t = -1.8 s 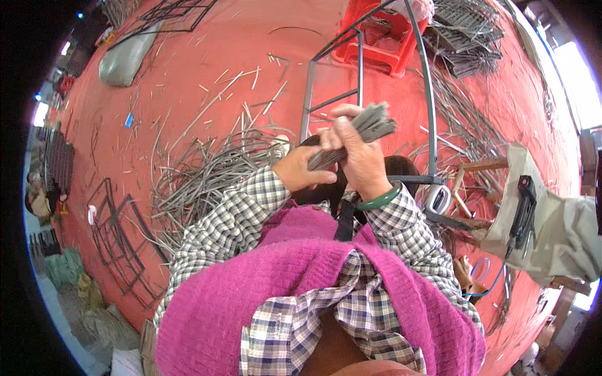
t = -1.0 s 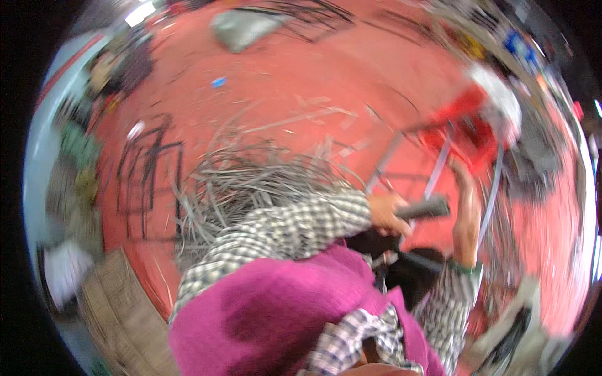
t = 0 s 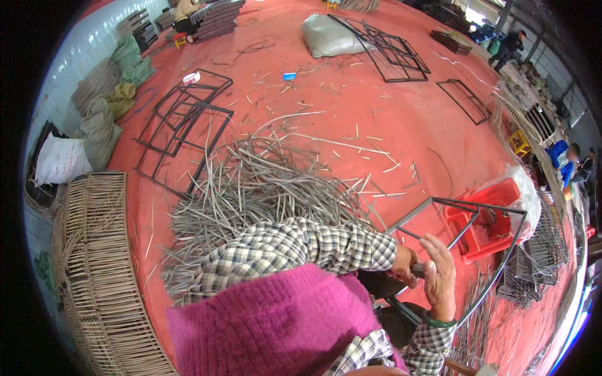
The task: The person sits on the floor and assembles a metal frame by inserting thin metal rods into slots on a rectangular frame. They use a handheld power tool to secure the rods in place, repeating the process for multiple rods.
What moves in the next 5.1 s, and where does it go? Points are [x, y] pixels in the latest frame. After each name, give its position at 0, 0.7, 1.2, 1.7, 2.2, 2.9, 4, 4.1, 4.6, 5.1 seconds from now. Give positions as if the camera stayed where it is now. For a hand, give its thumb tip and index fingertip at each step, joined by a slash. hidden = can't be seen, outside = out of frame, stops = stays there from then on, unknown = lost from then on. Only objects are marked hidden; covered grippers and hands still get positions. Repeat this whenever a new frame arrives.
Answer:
bundle of gray rattan strips: [419, 270] [428, 268] [423, 269] [423, 266] [428, 265] [446, 281] [442, 248] [444, 255] [459, 224] [447, 231]
left hand: [412, 289]/[403, 280] [418, 285]/[411, 280] [414, 285]/[407, 279] [413, 282]/[405, 278] [422, 282]/[414, 282] [443, 295]/[429, 295] [450, 266]/[438, 269] [432, 281]/[423, 281] [453, 241]/[442, 247] [442, 253]/[434, 255]
right hand: [426, 264]/[428, 243] [448, 270]/[449, 252] [467, 278]/[465, 255] [469, 274]/[466, 257] unknown

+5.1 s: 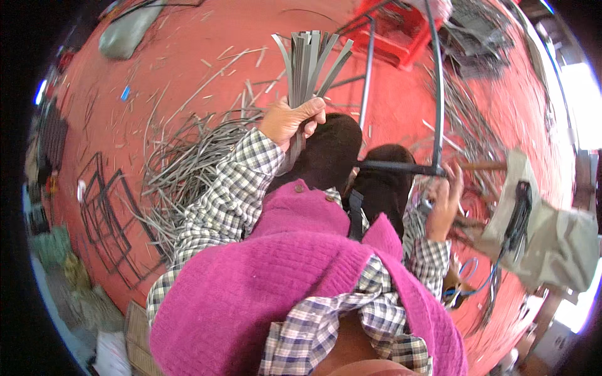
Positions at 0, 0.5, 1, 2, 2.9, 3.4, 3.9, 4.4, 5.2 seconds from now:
bundle of gray rattan strips: [304, 75] [358, 99] [365, 118] [363, 73] [403, 118] [396, 119] [394, 121] [404, 125] [410, 130]
dark metal frame: [390, 85] [387, 90] [386, 102] [400, 112] [391, 96] [381, 100] [372, 100] stops
black pneumatic staple gun: [517, 214] [517, 214] [517, 214] [517, 214] [517, 214] [515, 206] [529, 224] [483, 197] [477, 185]
gray rattan strip: hidden hidden hidden [420, 176] [434, 170] [424, 167] [413, 166] stops
left hand: [321, 100]/[318, 108] [354, 125]/[349, 133] [359, 145]/[353, 147] [382, 99]/[372, 111] [392, 155]/[377, 157] [383, 157]/[371, 158] [379, 156]/[365, 155] [387, 161]/[373, 160] [395, 165]/[379, 166]
right hand: [445, 180]/[454, 165] [439, 148]/[435, 131] [413, 168]/[426, 151] [453, 172]/[443, 177] [515, 225]/[515, 219] [505, 225]/[518, 223] [529, 233]/[531, 230] [474, 214]/[477, 219] [468, 216]/[471, 206]

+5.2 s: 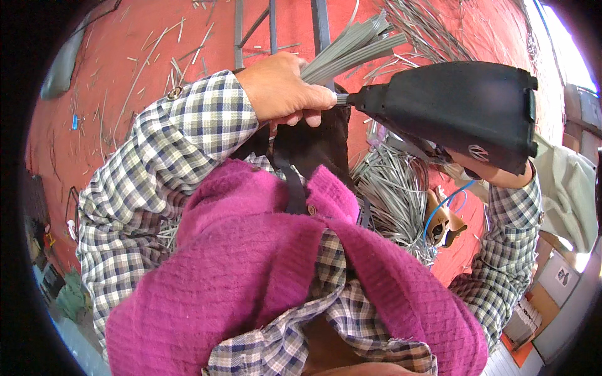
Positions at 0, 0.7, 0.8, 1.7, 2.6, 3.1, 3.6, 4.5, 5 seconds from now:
bundle of gray rattan strips: [348, 51] [360, 51] [363, 47] [387, 51] [352, 44] [356, 52] [367, 70] [376, 75] [370, 97]
dark metal frame: [287, 33] [281, 4] outside [272, 3] [279, 12] [311, 28] [289, 60] stops
black pneumatic staple gun: [451, 113] [512, 151] [514, 152] [515, 161] stops
gray rattan strip: [340, 99] hidden hidden hidden [300, 101] [357, 95] stops
left hand: [335, 99]/[318, 104] [349, 98]/[336, 97] [357, 95]/[341, 95] [370, 84]/[353, 80] [345, 78]/[331, 77] [352, 71]/[343, 88] [362, 94]/[355, 104] [366, 101]/[357, 104] [363, 123]/[361, 117]
right hand: [451, 151]/[453, 137] [507, 145]/[513, 148] [507, 138]/[513, 142] [385, 94]/[389, 70] [359, 85]/[364, 74] [383, 105]/[387, 88] [387, 87]/[385, 82] [382, 118]/[383, 110] [379, 132]/[379, 121]

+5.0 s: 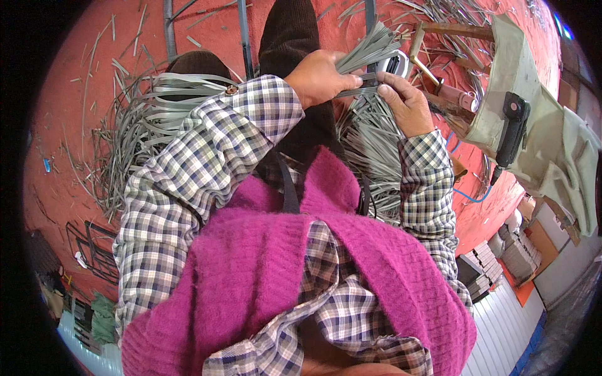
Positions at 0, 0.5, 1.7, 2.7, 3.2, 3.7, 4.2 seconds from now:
bundle of gray rattan strips: [367, 52] [368, 55] [376, 58] [385, 62] [382, 59] [348, 19] outside
dark metal frame: [273, 26] [273, 26] [273, 26] [273, 26] [273, 26] [238, 24] [252, 14]
black pneumatic staple gun: [512, 127] [514, 111] [430, 147] [424, 137] [452, 121] [510, 122] [514, 136]
gray rattan strip: [362, 85] [365, 84] [360, 93] [363, 96] [363, 97] [299, 91] [299, 91]
left hand: [361, 81]/[357, 73] [363, 86]/[361, 80] [366, 84]/[359, 80] [374, 88]/[366, 82] [375, 85]/[366, 80] [360, 42]/[354, 49] [352, 20]/[348, 21]
right hand: [379, 89]/[377, 75] [498, 114]/[501, 106] [437, 177]/[436, 132] [429, 164]/[426, 121] [451, 150]/[442, 118] [503, 134]/[517, 134] [380, 112]/[388, 82]

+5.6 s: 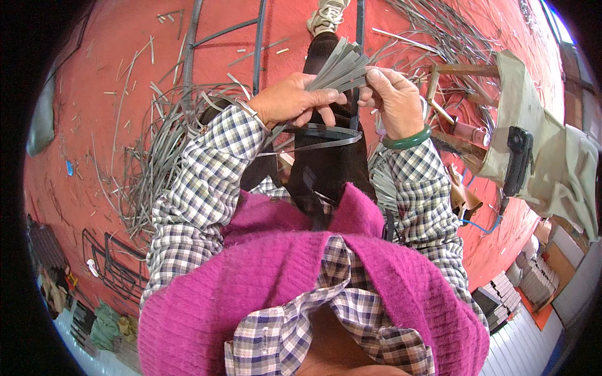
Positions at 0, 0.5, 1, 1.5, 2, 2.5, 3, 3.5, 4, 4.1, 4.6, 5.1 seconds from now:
bundle of gray rattan strips: [339, 70] [254, 19] [348, 65] [351, 71] [349, 75] [352, 74] [354, 84] [343, 86] [338, 79] [339, 79] [345, 84] [344, 86]
gray rattan strip: hidden [332, 93] [353, 101] [350, 101] [345, 105] [343, 102] [342, 103] [340, 104] [339, 104] [334, 103] hidden hidden
left hand: [335, 90]/[338, 98] [298, 37]/[299, 40] [353, 92]/[345, 94] [353, 100]/[347, 97] [350, 104]/[347, 104] [354, 103]/[349, 102] [350, 111]/[343, 105] [344, 111]/[340, 107] [347, 103]/[343, 104] [349, 102]/[344, 103] [347, 109]/[343, 104] [342, 110]/[337, 106]
right hand: [371, 70]/[361, 71] [381, 85]/[377, 90] [371, 94]/[362, 100] [368, 94]/[349, 101] [368, 100]/[355, 104] [359, 99]/[356, 104] [454, 128]/[453, 122] [522, 171]/[535, 170] [358, 109]/[356, 95] [351, 107]/[348, 95] [457, 119]/[461, 107] [513, 162]/[524, 155]

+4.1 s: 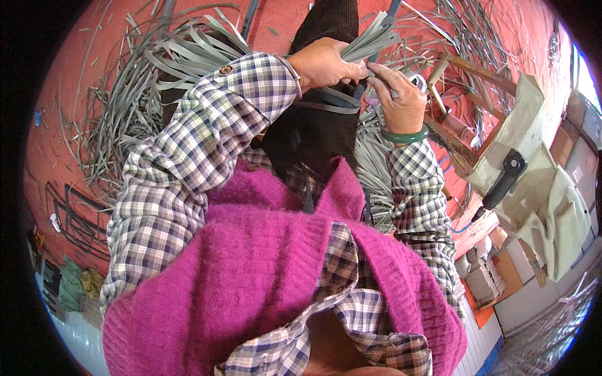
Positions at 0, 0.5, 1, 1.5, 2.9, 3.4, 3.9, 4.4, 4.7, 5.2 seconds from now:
bundle of gray rattan strips: [367, 42] [367, 50] [365, 51] [374, 54] [386, 62] [381, 54] [373, 20] [361, 38] [355, 39] [371, 48]
black pneumatic staple gun: [505, 177] [505, 177] [512, 169] [483, 163] [416, 126] [411, 126] [444, 127] [440, 134] [422, 131] [427, 130]
gray rattan strip: [367, 70] hidden hidden hidden hidden hidden [330, 68] [330, 68] [330, 68] [334, 73]
left hand: [372, 72]/[363, 70] [361, 77]/[357, 70] [356, 77]/[348, 70] [359, 78]/[351, 73] [371, 83]/[360, 79] [368, 80]/[360, 72] [378, 46]/[369, 53] [351, 61]/[340, 58] [345, 61]/[334, 62] [355, 73]/[351, 67]
right hand: [371, 78]/[373, 64] [471, 125]/[478, 115] [499, 176]/[512, 175] [469, 178]/[472, 160] [413, 151]/[411, 117] [409, 152]/[411, 116] [424, 159]/[426, 129] [426, 157]/[419, 130] [414, 155]/[411, 127] [417, 154]/[409, 126]

